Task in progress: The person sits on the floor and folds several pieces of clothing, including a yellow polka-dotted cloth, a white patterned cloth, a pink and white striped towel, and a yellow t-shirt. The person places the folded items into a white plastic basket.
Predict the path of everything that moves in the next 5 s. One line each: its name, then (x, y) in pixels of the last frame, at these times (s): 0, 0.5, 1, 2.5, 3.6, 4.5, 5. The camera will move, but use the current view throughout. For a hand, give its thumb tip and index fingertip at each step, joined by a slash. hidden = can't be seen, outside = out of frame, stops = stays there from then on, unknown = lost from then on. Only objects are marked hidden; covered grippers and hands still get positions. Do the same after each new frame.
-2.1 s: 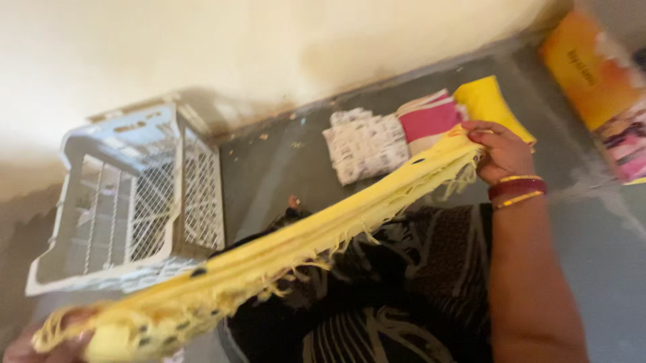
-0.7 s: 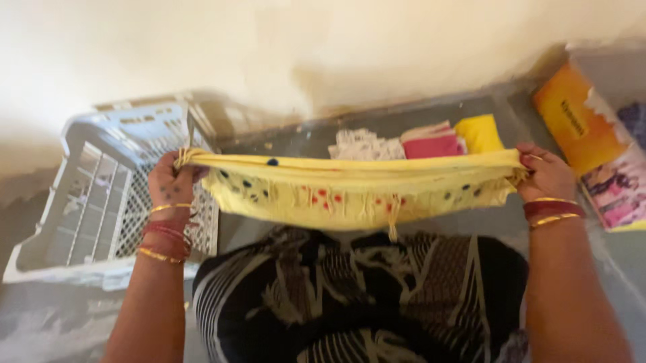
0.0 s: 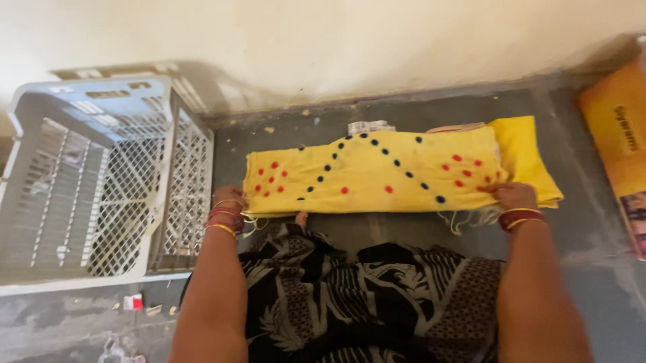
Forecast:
yellow polka-dotted fringed cloth: (371, 173) (344, 172) (314, 179) (294, 180) (303, 180) (303, 180) (285, 164)
left hand: (248, 202)/(242, 196) (257, 206)/(252, 206) (265, 205)/(259, 207) (250, 178)/(242, 168) (286, 200)/(286, 173) (270, 184)/(256, 184) (279, 177)/(268, 162)
right hand: (494, 189)/(489, 188) (391, 137)/(383, 127) (270, 200)/(265, 197) (323, 197)/(334, 182) (330, 232)/(325, 225) (336, 224)/(334, 218) (336, 224)/(332, 220)

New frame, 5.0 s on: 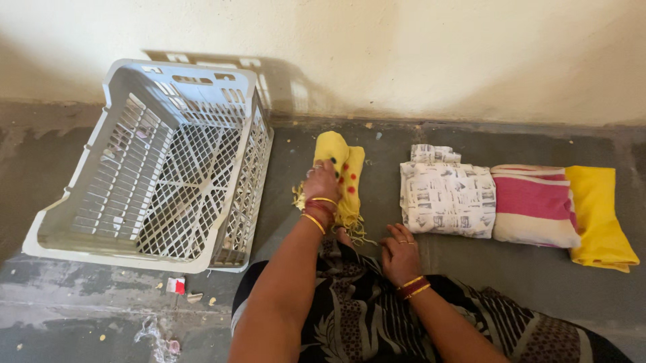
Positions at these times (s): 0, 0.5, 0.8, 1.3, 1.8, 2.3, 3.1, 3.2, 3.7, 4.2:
yellow polka-dotted fringed cloth: (339, 171) (349, 175) (361, 173) (374, 180) (375, 176) (377, 192) stops
left hand: (334, 185)/(327, 167) (352, 193)/(350, 166) (375, 210)/(371, 173) (397, 217)/(384, 177) (384, 210)/(372, 182) (394, 286)/(392, 280) (371, 267)/(371, 256) (376, 272)/(375, 262) (381, 268)/(373, 259) (391, 292)/(377, 288)
right hand: (385, 247)/(382, 242) (383, 248)/(383, 243) (380, 250)/(381, 245) (378, 251)/(379, 242) (388, 255)/(390, 245) (442, 306)/(450, 291) (414, 303)/(425, 297) (414, 304)/(425, 298) (412, 304)/(423, 298) (416, 302)/(417, 291)

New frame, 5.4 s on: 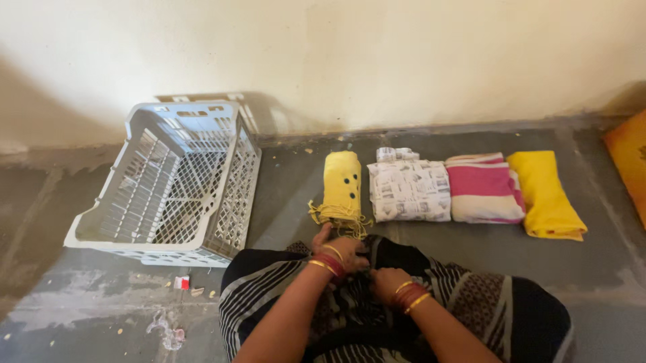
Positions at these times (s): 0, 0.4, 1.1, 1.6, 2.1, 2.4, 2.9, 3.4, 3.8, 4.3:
yellow polka-dotted fringed cloth: (341, 187) (341, 187) (341, 187) (341, 187) (341, 187) (331, 188) (318, 186) (189, 159) (206, 209) (206, 209)
white plastic basket: (174, 187) (174, 187) (180, 182) (178, 183) (186, 180) stops
left hand: (363, 261)/(360, 248) (242, 189)/(229, 170) (236, 187)/(231, 183) (233, 192)/(230, 186) (339, 199)/(327, 173) (346, 210)/(333, 184) (300, 172)/(307, 171) (130, 155)/(162, 138) (245, 180)/(234, 170) (399, 226)/(411, 195)
right hand: (373, 287)/(375, 279) (372, 296)/(369, 279) (365, 299)/(362, 281) (362, 300)/(359, 282) (352, 297)/(355, 289) (348, 303)/(355, 290) (346, 302)/(355, 289) (353, 302)/(360, 292) (352, 299)/(360, 289) (356, 295)/(358, 289)

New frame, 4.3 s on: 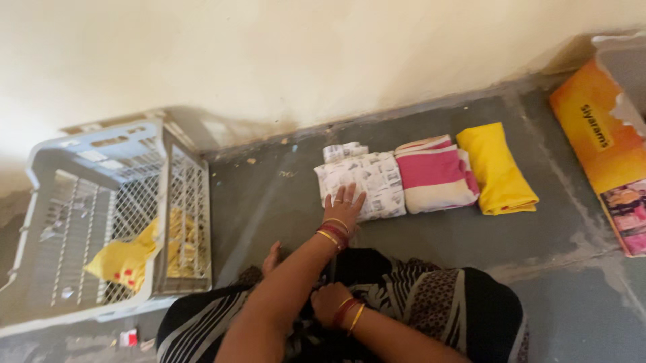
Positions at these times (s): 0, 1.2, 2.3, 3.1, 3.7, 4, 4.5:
white patterned cloth: (361, 185) (64, 175) (126, 192) stops
pink and white striped towel: (436, 174) (436, 174) (430, 176) (379, 208) (304, 246) (131, 206) (119, 223)
left hand: (355, 227)/(362, 192) (2, 214)/outside (309, 235)/(312, 235) (302, 221)/(312, 223) (261, 233)/(273, 220) (36, 242)/(76, 200) (137, 239)/(163, 223)
right hand: (320, 310)/(322, 302) (315, 315)/(319, 298) (387, 200)/(404, 184) (333, 234)/(339, 219) (374, 212)/(380, 204) (372, 217)/(376, 207) (371, 224)/(375, 213)

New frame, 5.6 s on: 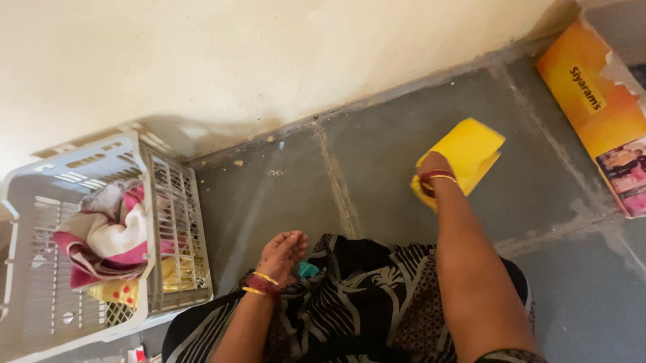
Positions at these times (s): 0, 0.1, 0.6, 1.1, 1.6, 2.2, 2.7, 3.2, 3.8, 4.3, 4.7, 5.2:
yellow t-shirt: (462, 159) (431, 175) (282, 267) (192, 271) (11, 301) (11, 301) (64, 263) (20, 260) hidden (328, 245) (327, 238) (303, 234)
left hand: (293, 236)/(297, 235) (297, 235)/(300, 233) (307, 249)/(294, 235) (167, 259)/(188, 235) outside (111, 266)/(109, 262) (163, 233)/(151, 221) (17, 243)/(21, 237) unknown
right hand: (420, 169)/(426, 168) (398, 169)/(403, 168) (325, 242)/(319, 235) (359, 231)/(360, 219) (357, 239)/(355, 225) (355, 240)/(352, 225) (352, 239)/(350, 227) (348, 241)/(348, 227) (344, 240)/(344, 225) (330, 236)/(324, 218) (321, 248)/(313, 229) (309, 250)/(302, 228)

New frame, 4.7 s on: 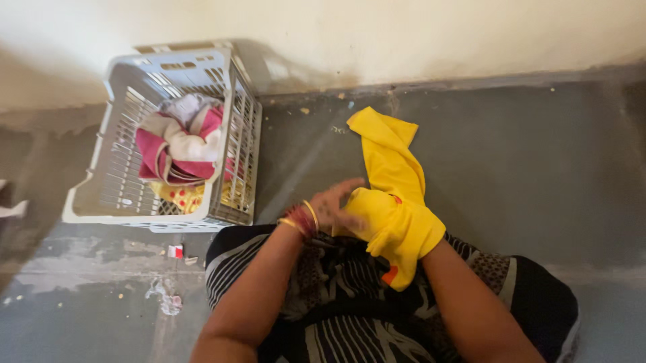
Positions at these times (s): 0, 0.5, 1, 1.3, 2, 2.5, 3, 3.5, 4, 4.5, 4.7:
yellow t-shirt: (392, 197) (363, 190) (364, 183) (366, 185) (367, 186) (383, 195) (397, 186) (437, 166) (465, 195) (400, 212) (390, 211)
left hand: (358, 227)/(361, 181) (338, 188)/(341, 190) (342, 196)/(340, 201) (335, 186)/(334, 189) (339, 203)/(340, 173) (325, 184)/(308, 176) (365, 206)/(370, 204) (240, 141)/(232, 138) (249, 119)/(252, 106) (347, 246)/(357, 228) (350, 234)/(359, 227)
right hand: (364, 215)/(360, 197) (351, 214)/(349, 193) (367, 224)/(356, 191) (381, 207)/(388, 195) (376, 182)/(374, 182) (410, 163)/(396, 163) (409, 164)/(403, 160) (534, 135)/(537, 133) (613, 148)/(624, 146) (422, 219)/(426, 204) (398, 251)/(394, 234)

